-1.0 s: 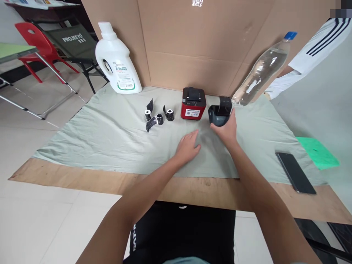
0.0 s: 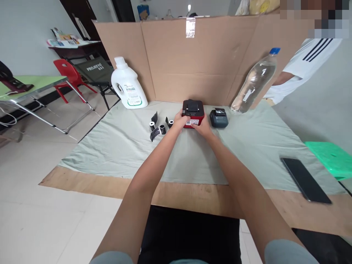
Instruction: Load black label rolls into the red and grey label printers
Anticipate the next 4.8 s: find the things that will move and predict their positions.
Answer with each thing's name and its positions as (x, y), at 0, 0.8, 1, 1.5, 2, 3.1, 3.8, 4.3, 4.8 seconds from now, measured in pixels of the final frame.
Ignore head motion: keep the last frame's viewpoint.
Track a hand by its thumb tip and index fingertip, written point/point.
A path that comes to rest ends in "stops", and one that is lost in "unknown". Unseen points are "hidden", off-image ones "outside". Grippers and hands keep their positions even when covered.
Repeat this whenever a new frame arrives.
red label printer: (193, 114) (202, 141) stops
black label roll: hidden hidden hidden hidden hidden (202, 127) (202, 127) (206, 134) (204, 134)
left hand: (190, 119)/(191, 111) (189, 166)/(188, 138) (188, 166)/(189, 140) (188, 150)/(191, 143) (186, 144)/(189, 145) (187, 143)/(187, 149) (189, 131)/(194, 123) (204, 135)/(200, 136) (206, 141)/(200, 139)
right hand: (191, 124)/(201, 111) (201, 157)/(211, 138) stops

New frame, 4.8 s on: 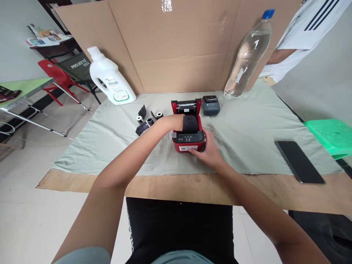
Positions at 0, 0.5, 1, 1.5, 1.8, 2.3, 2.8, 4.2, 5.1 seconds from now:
black label roll: (190, 124) (154, 119) (138, 127) (136, 139) (136, 139) (141, 138) (144, 124) (149, 126) (148, 124)
left hand: (193, 131)/(187, 130) (160, 118)/(153, 114) (134, 116)/(135, 127) (120, 120)/(138, 125) (127, 130)/(139, 116) (138, 131)/(145, 114) (145, 126)/(148, 121) (152, 128)/(150, 119) (151, 126)/(151, 116)
right hand: (188, 149)/(199, 128) (190, 149)/(199, 128) (189, 149)/(199, 128) (180, 154)/(176, 158) (143, 135)/(147, 135) (144, 135)/(143, 132) (145, 126)/(148, 120) (150, 126)/(148, 126) (160, 128)/(160, 130)

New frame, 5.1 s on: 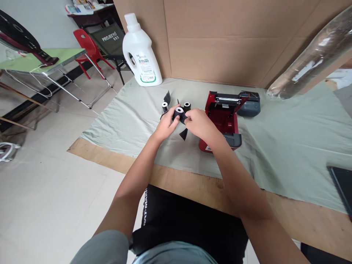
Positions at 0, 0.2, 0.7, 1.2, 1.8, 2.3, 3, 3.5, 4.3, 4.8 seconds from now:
red label printer: (222, 125) (222, 125) (222, 125) (222, 125) (222, 125) (222, 125) (222, 125) (222, 125) (219, 131) (219, 132)
black label roll: (179, 114) (183, 116) (184, 117) (147, 108) (150, 110) (155, 105) (153, 110) stops
black label roll: (165, 106) (165, 106) (165, 106) (165, 106) (165, 106) (165, 106) (159, 88) (219, 124) (219, 133) hidden
left hand: (180, 116)/(181, 105) (184, 119)/(183, 110) (184, 120)/(185, 111) (152, 110)/(146, 106) (157, 114)/(150, 112) (160, 102)/(160, 103) (159, 84)/(162, 84) (216, 124)/(218, 118) (228, 129)/(217, 135) (222, 146)/(223, 138)
right hand: (190, 121)/(191, 124) (188, 121)/(190, 124) (186, 119)/(183, 121) (170, 128)/(171, 123) (157, 150)/(157, 144) (158, 147)/(160, 143) (158, 147)/(160, 144) (154, 185)/(158, 181) (255, 88)/(250, 96) (239, 117)/(234, 116)

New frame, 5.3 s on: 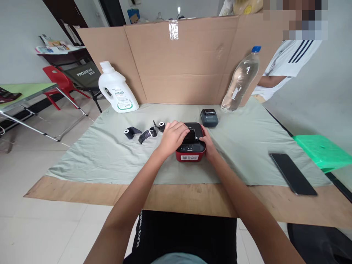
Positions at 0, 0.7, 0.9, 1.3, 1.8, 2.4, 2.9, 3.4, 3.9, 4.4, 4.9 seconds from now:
red label printer: (191, 144) (190, 144) (190, 143) (191, 143) (190, 143) (190, 142) (190, 143) (189, 143) (190, 142) (185, 111) (184, 110)
left hand: (188, 129)/(188, 134) (192, 125)/(188, 133) (194, 125)/(190, 133) (193, 126)/(192, 131) (177, 137)/(176, 125) (178, 141)/(180, 125) (178, 140)/(179, 125) (176, 142)/(178, 130) (177, 140)/(180, 133) (175, 106)/(179, 105) (174, 111)/(174, 109)
right hand: (199, 138)/(198, 125) (199, 140)/(198, 125) (199, 140)/(198, 125) (199, 140)/(198, 125) (199, 138)/(198, 126) (200, 139)/(198, 127) (200, 138)/(198, 127) (199, 145)/(200, 131) (189, 157)/(199, 133) (184, 117)/(192, 103) (189, 115)/(195, 103)

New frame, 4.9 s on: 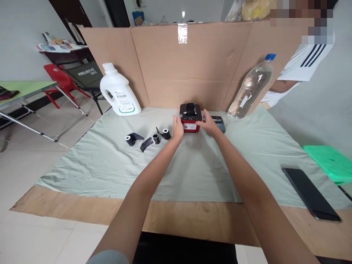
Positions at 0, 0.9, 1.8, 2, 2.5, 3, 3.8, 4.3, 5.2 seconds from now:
grey label printer: (219, 124) (197, 154) (199, 157) stops
left hand: (180, 118)/(179, 115) (189, 154)/(190, 146) (186, 159)/(192, 151) (185, 160)/(191, 152) (183, 160)/(192, 153) (182, 160)/(191, 153) (182, 158)/(191, 153) (184, 161)/(186, 147) (187, 170)/(191, 152)
right hand: (195, 123)/(201, 109) (190, 164)/(206, 145) (193, 166)/(205, 153) (197, 162)/(206, 145) (205, 162)/(205, 143) (204, 162)/(205, 141) (205, 161)/(205, 141) (204, 161)/(206, 143) (199, 160)/(206, 140)

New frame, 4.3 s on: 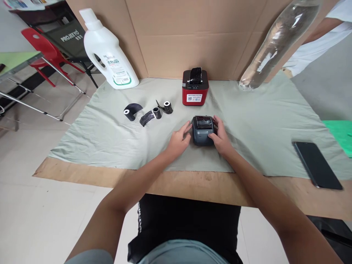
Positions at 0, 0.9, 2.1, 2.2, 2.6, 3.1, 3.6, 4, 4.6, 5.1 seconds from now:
grey label printer: (203, 131) (203, 131) (204, 132) (204, 131) (202, 130) (201, 125) (205, 130) (207, 135) (207, 137) (207, 138)
left hand: (187, 134)/(189, 120) (190, 143)/(194, 125) (200, 135)/(203, 133) (199, 136)/(204, 134) (199, 135)/(202, 133) (199, 136)/(203, 134) (196, 134)/(196, 138) (200, 139)/(200, 139) (198, 143)/(202, 143) (198, 142)/(202, 143)
right hand: (208, 134)/(212, 115) (204, 133)/(212, 112) (219, 123)/(216, 118) (220, 123)/(215, 118) (221, 118)/(212, 114) (209, 108)/(207, 101) (211, 108)/(208, 112) (215, 114)/(211, 117) (212, 125)/(209, 126) (206, 134)/(207, 132)

